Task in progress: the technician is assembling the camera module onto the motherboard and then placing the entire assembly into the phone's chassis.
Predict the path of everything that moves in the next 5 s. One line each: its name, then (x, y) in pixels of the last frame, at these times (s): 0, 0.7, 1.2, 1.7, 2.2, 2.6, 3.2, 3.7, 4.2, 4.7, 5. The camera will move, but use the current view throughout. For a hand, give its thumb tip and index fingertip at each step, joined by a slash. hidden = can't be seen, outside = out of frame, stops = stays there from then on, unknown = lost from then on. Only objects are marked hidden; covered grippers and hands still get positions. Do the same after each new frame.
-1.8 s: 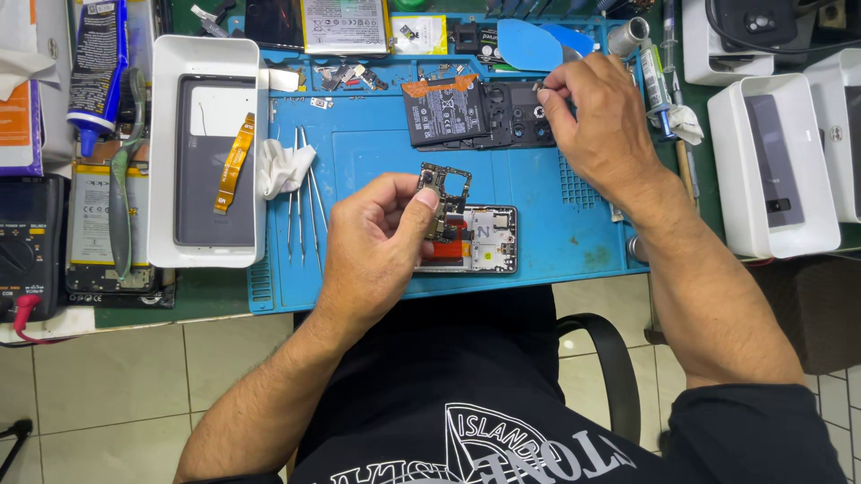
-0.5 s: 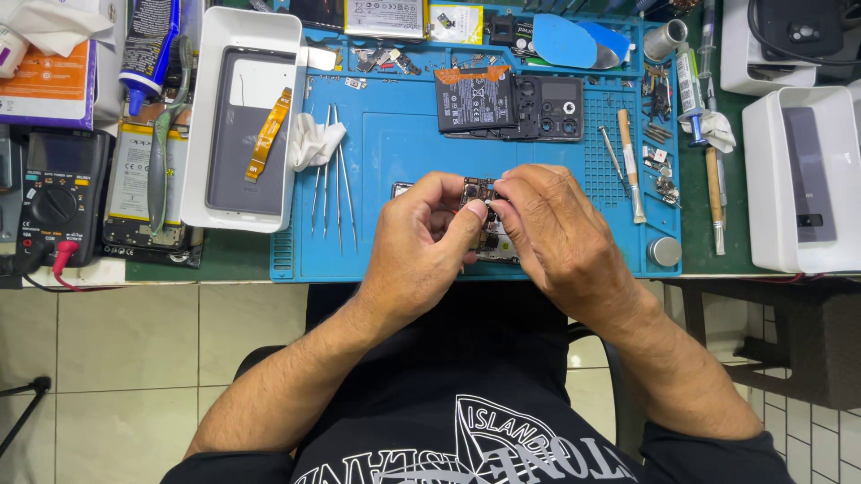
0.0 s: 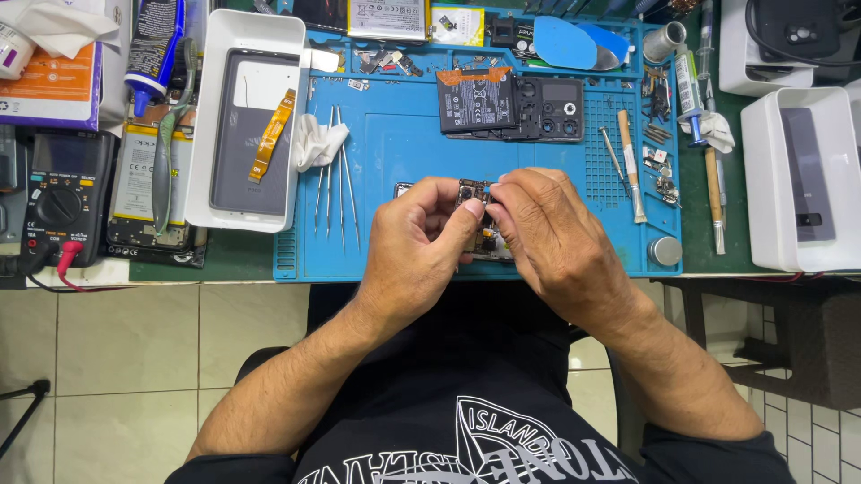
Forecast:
phone motherboard: (475, 208) (465, 213) (464, 215) (464, 215) (465, 218) (464, 223) (466, 223) (466, 214) (476, 216) stops
small black camera module: (486, 192) (480, 203) (479, 206) (478, 207) (479, 212) (477, 220) (479, 217) (479, 203) (491, 210) (483, 205) (485, 203)
left hand: (478, 204)/(478, 208) (463, 208)/(462, 216) (467, 212)/(469, 210) (464, 211)/(467, 211) (466, 214)/(470, 212) (466, 218)/(471, 221) (465, 212)/(467, 219) (464, 203)/(468, 212) (477, 209)/(483, 212) (474, 207)/(480, 210) (470, 206)/(479, 207)
right hand: (495, 208)/(496, 190) (487, 214)/(486, 188) (484, 197)/(476, 195) (484, 200)/(476, 196) (486, 204)/(478, 198) (480, 206)/(472, 205) (489, 208)/(474, 193) (488, 221)/(489, 191) (497, 213)/(500, 183) (487, 205)/(496, 187) (488, 200)/(501, 181)

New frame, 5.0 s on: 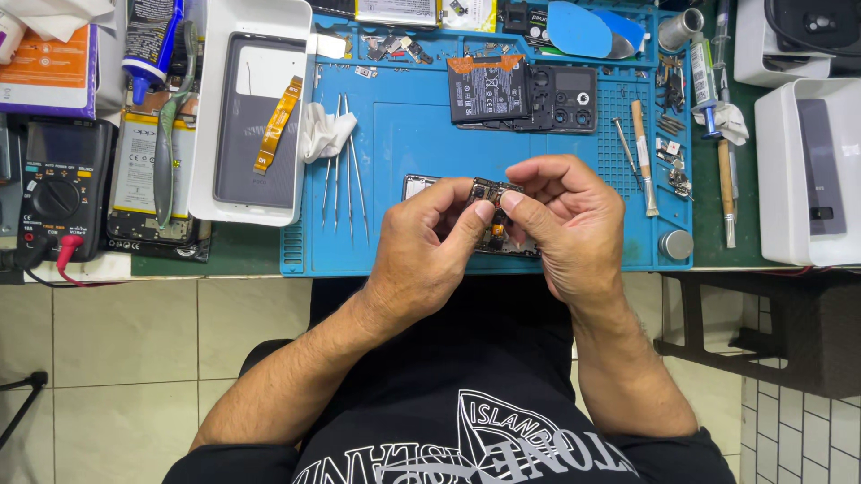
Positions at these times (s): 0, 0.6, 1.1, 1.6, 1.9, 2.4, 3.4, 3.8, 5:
phone motherboard: (488, 206) (490, 207) (489, 208) (475, 212) (470, 215) (486, 208) (495, 216) (499, 217) (508, 198)
left hand: (487, 200)/(496, 201) (489, 200)/(494, 200) (487, 202)/(491, 204) (484, 204)/(485, 209) (483, 208)/(485, 212) (481, 199)/(491, 200) (481, 199)/(498, 192) (485, 201)/(498, 195) (485, 185)/(492, 181)
right hand: (503, 194)/(517, 174) (502, 195)/(516, 172) (501, 196)/(513, 175) (495, 205)/(506, 181) (494, 210)/(499, 187) (513, 204)/(505, 177) (516, 209)/(512, 211) (512, 218)/(509, 220) (544, 197)/(517, 187)

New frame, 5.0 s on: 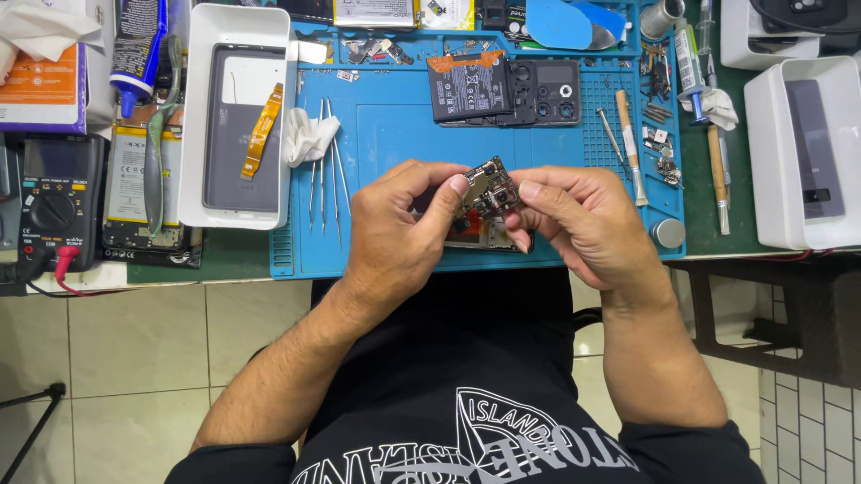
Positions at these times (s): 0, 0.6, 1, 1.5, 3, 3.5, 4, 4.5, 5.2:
phone motherboard: (487, 191) (499, 184) (506, 187) (504, 191) (501, 169) (508, 169) (508, 177) (512, 190) (515, 200)
small black camera module: hidden hidden hidden hidden (512, 156) (509, 152) (508, 160) (507, 173) (498, 181)
left hand: (461, 179)/(469, 175) (478, 176)/(482, 168) (485, 184)/(488, 175) (484, 187)/(489, 179) (490, 192)/(475, 191) (479, 204)/(498, 184) (494, 205)/(512, 180) (486, 207)/(518, 186) (489, 197)/(506, 187)
right hand: (522, 189)/(497, 181) (514, 201)/(513, 167) (519, 198)/(552, 128) (515, 199)/(552, 119) (501, 200)/(502, 189) (510, 197)/(516, 178) (513, 204)/(517, 182) (513, 209)/(518, 187) (515, 213)/(513, 194)

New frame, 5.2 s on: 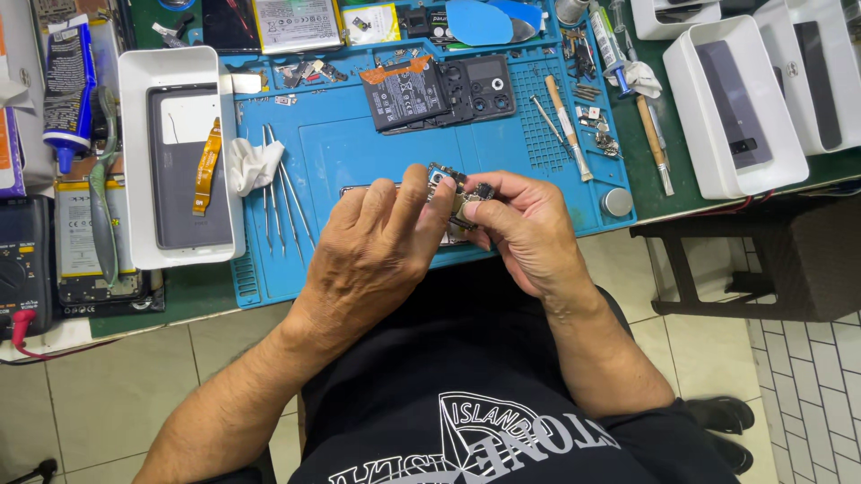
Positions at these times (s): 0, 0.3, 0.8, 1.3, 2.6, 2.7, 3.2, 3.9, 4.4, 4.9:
phone motherboard: (457, 195) (458, 195) (461, 196) (467, 196) (476, 209) (478, 212) (465, 213) (456, 191) (453, 172) (449, 185)
small black camera module: (439, 179) (440, 179) (442, 179) hidden (455, 198) (456, 202) (445, 205) (438, 185) (438, 157) (446, 161)
left hand: (427, 196)/(442, 183) (438, 201)/(443, 180) (441, 203)/(446, 179) (437, 196)/(454, 169) (460, 215)/(452, 215) (462, 222)/(449, 221) (459, 229)/(440, 226) (434, 211)/(428, 212) (416, 177)/(423, 180) (411, 165)/(417, 182)
right hand: (464, 207)/(460, 190) (465, 206)/(461, 188) (466, 206)/(462, 187) (470, 205)/(463, 177) (485, 218)/(481, 180) (485, 223)/(479, 184) (475, 223)/(465, 182) (469, 204)/(462, 161) (462, 188)/(462, 150) (475, 221)/(476, 144)

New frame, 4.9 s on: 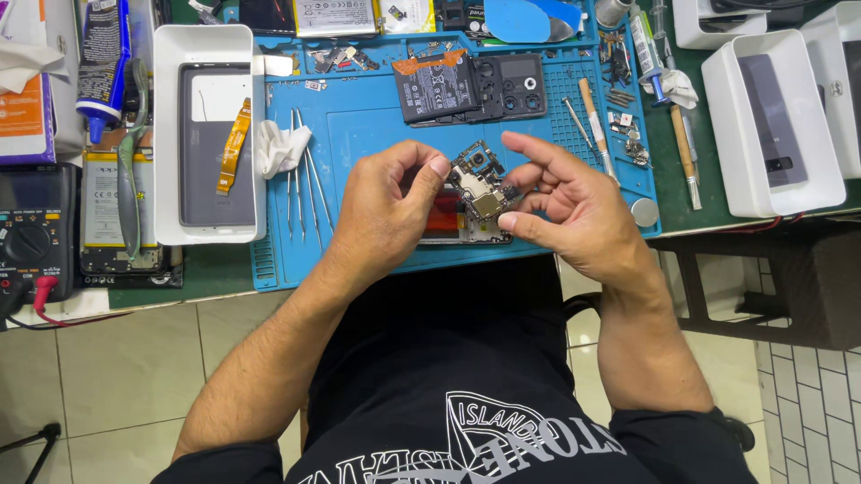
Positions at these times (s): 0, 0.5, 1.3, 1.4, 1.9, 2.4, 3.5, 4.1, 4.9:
phone motherboard: (479, 183) (492, 202) (496, 197) (503, 178) (513, 150) (449, 172) (534, 180) (548, 161) (553, 165)
small black camera module: (478, 159) (492, 179) hidden hidden hidden hidden (503, 175) (514, 164) (518, 166)
white tissue: (24, 65) (24, 65) (24, 65) (24, 65) (24, 65) (21, 54) (453, 180) (460, 200) (466, 191)
left hand: (442, 160)/(447, 178) (458, 172)/(457, 194) (358, 177)/(344, 194) (270, 162)/(273, 170) outside outside (437, 161)/(448, 175) (449, 182)/(459, 154) (470, 187)/(469, 175)
right hand: (503, 222)/(509, 144) (497, 243)/(494, 154) (507, 239)/(515, 181) (516, 225)/(522, 169) (525, 188)/(521, 135) (467, 209)/(452, 151) (577, 219)/(522, 133) (607, 189)/(525, 116) (599, 195)/(529, 115)

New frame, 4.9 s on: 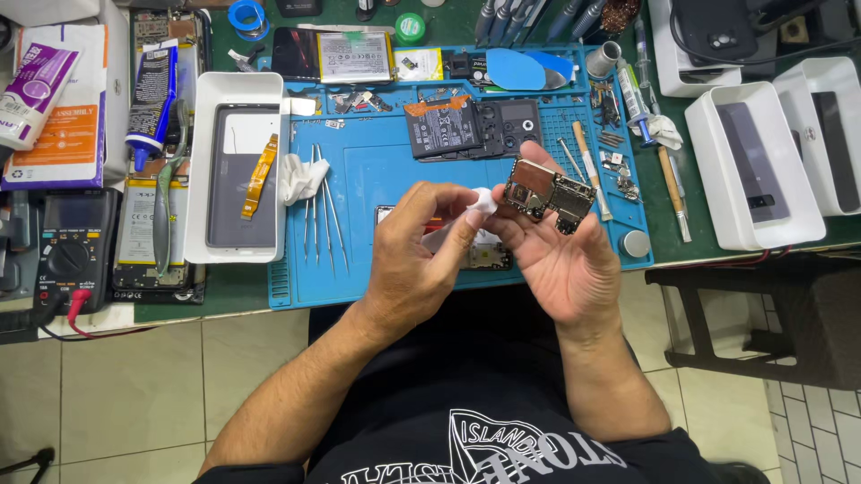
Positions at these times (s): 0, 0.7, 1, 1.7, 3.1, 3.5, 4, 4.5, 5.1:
phone motherboard: (549, 195) (542, 217) (529, 227) (525, 226) (528, 224) (520, 225) (516, 231) (510, 227) (499, 221)
white tissue: (471, 219) (467, 225) (463, 229) (464, 225) (472, 235) (473, 238) (474, 242) (472, 240) (451, 202)
left hand: (475, 213)/(474, 202) (474, 216)/(466, 223) (470, 217)/(470, 221) (465, 215)/(468, 208) (469, 208)/(466, 202) (468, 207)/(467, 198) (473, 208)/(468, 197) (474, 203)/(465, 192) (453, 201)/(449, 199)
right hand: (588, 220)/(528, 152) (572, 255)/(552, 146) (557, 271)/(561, 148) (548, 264)/(554, 148) (553, 268)/(547, 154) (539, 273)/(543, 161) (532, 281)/(553, 166) (524, 279)/(545, 163) (525, 274)/(529, 158)

